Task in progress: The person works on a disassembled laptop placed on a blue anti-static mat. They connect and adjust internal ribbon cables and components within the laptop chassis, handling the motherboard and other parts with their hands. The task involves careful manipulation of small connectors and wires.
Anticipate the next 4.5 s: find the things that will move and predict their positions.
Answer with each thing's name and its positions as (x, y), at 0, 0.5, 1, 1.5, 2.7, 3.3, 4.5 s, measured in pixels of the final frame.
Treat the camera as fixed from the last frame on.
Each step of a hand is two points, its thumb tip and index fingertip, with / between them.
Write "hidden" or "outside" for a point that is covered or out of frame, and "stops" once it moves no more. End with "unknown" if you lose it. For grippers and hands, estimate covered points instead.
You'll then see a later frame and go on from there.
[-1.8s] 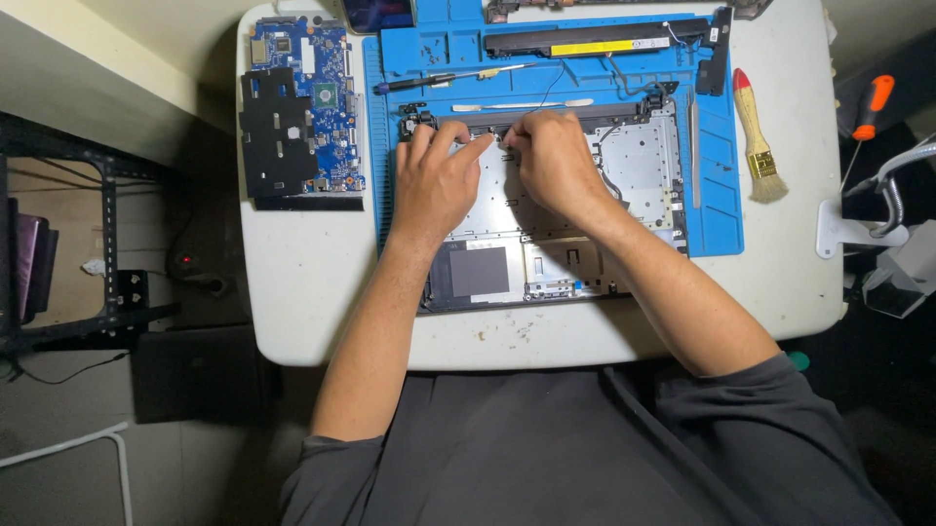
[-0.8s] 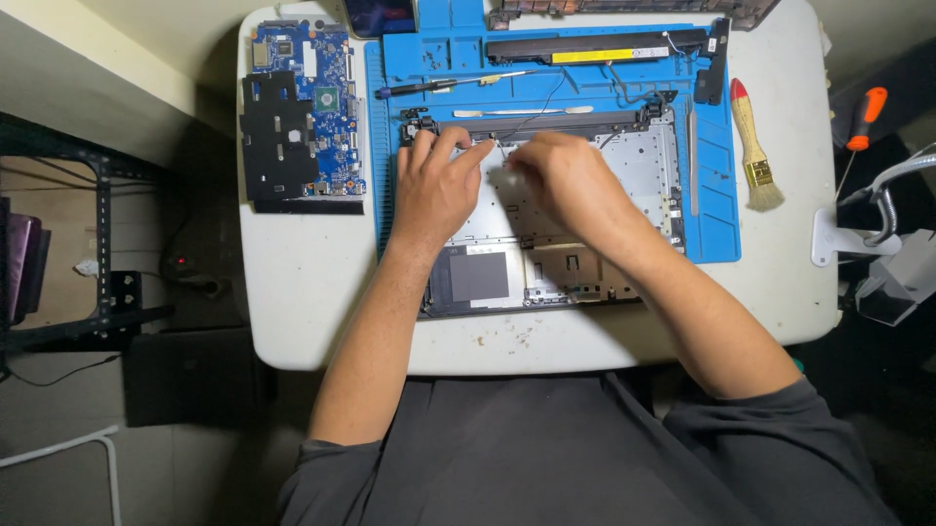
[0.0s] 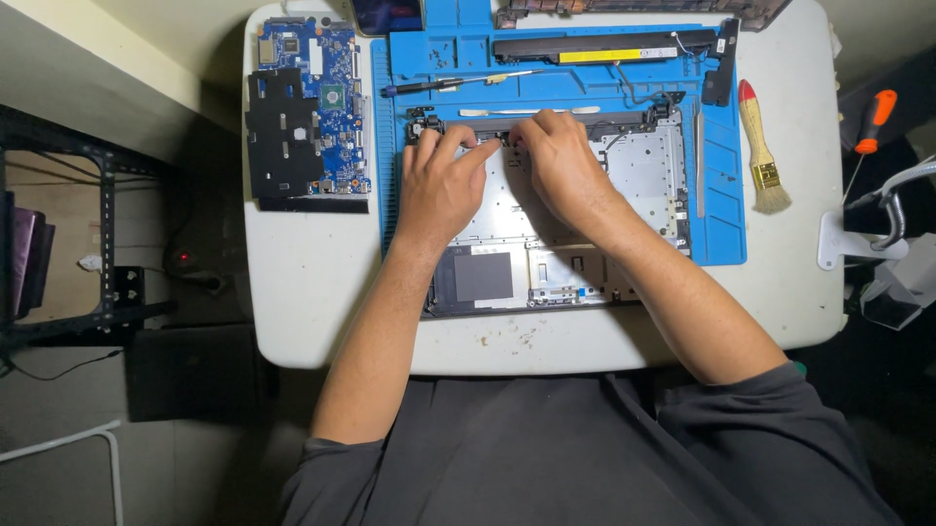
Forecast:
left hand: (476, 160)/(494, 150) (477, 159)/(495, 149) (479, 158)/(494, 151) (477, 159)/(495, 152) (478, 160)/(495, 150) (476, 160)/(494, 149) (473, 146)/(482, 131)
right hand: (523, 139)/(516, 145) (522, 149)/(516, 149) (518, 137)/(514, 135) (529, 157)/(521, 155) (537, 153)/(521, 154) (540, 161)/(518, 155) (531, 170)/(528, 143)

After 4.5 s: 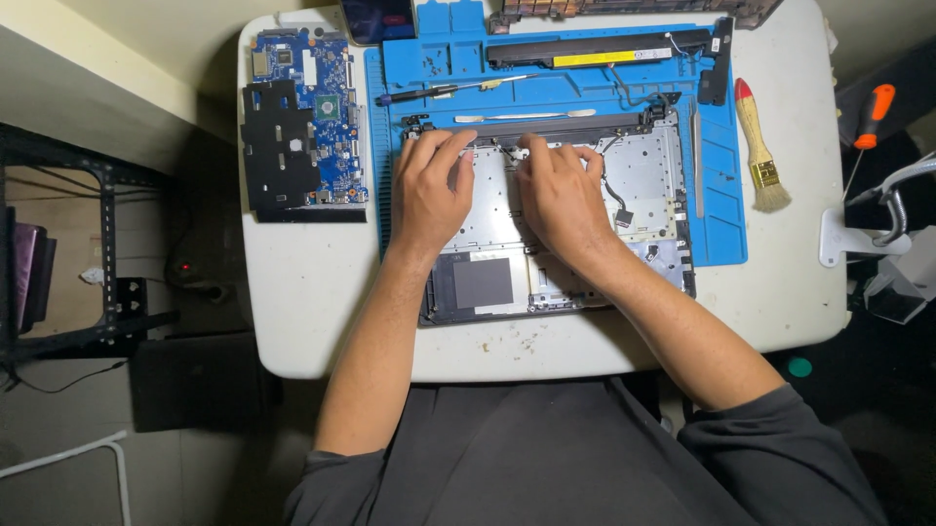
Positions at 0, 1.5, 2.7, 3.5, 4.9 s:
left hand: (468, 152)/(475, 137) (476, 167)/(495, 153) (478, 172)/(497, 151) (490, 138)/(490, 118) (495, 135)/(497, 121)
right hand: (526, 174)/(522, 147) (532, 149)/(514, 129) (534, 168)/(507, 157) (541, 172)/(505, 149) (518, 140)/(527, 126)

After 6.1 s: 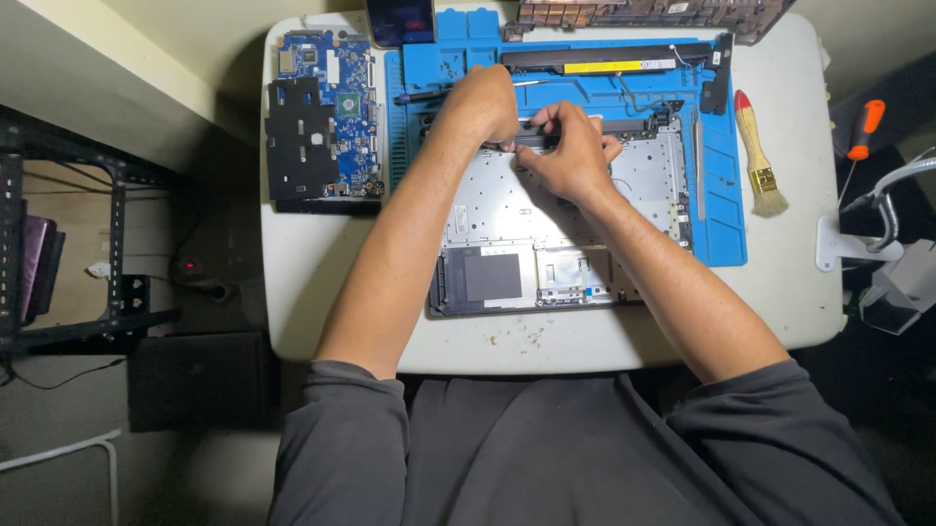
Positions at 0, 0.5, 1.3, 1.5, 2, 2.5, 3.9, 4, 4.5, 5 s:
thin black wire: (515, 146) (544, 171) (535, 169) stops
left hand: (507, 147)/(497, 119) (478, 150)/(500, 142) (496, 197)/(523, 171) (495, 197)/(520, 168) (499, 192)/(520, 164) (501, 183)/(511, 154) (505, 185)/(513, 160) stops
right hand: (518, 151)/(535, 129) (571, 183)/(570, 162) (553, 186)/(544, 183) (553, 185)/(545, 183) (547, 185)/(546, 178) (544, 176)/(550, 175) (557, 181)/(548, 180) (550, 180)/(556, 178) (569, 160)/(569, 171) (555, 182)/(548, 164)

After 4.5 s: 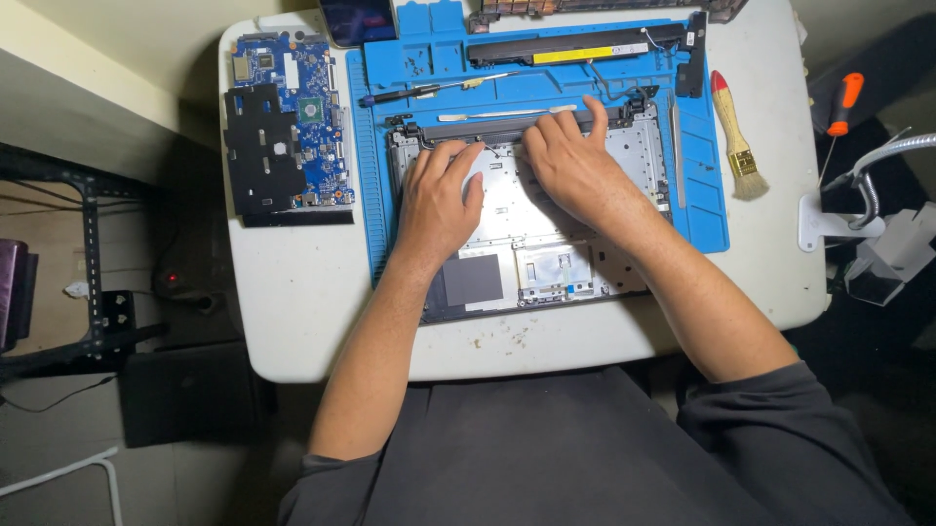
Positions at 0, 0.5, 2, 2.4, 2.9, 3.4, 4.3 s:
thin black wire: (513, 150) (509, 151) (518, 173) (536, 173) (548, 171) (549, 178) (555, 177)
left hand: (476, 177)/(480, 144) (478, 177)/(480, 143) (477, 177)/(483, 148) (480, 178)/(491, 155) (498, 195)/(521, 179) stops
right hand: (541, 144)/(542, 155) (529, 167)/(520, 150) (548, 181)/(535, 181) (583, 169)/(566, 169) (588, 172)/(574, 165) (592, 184)/(576, 176) (599, 181)/(596, 174)

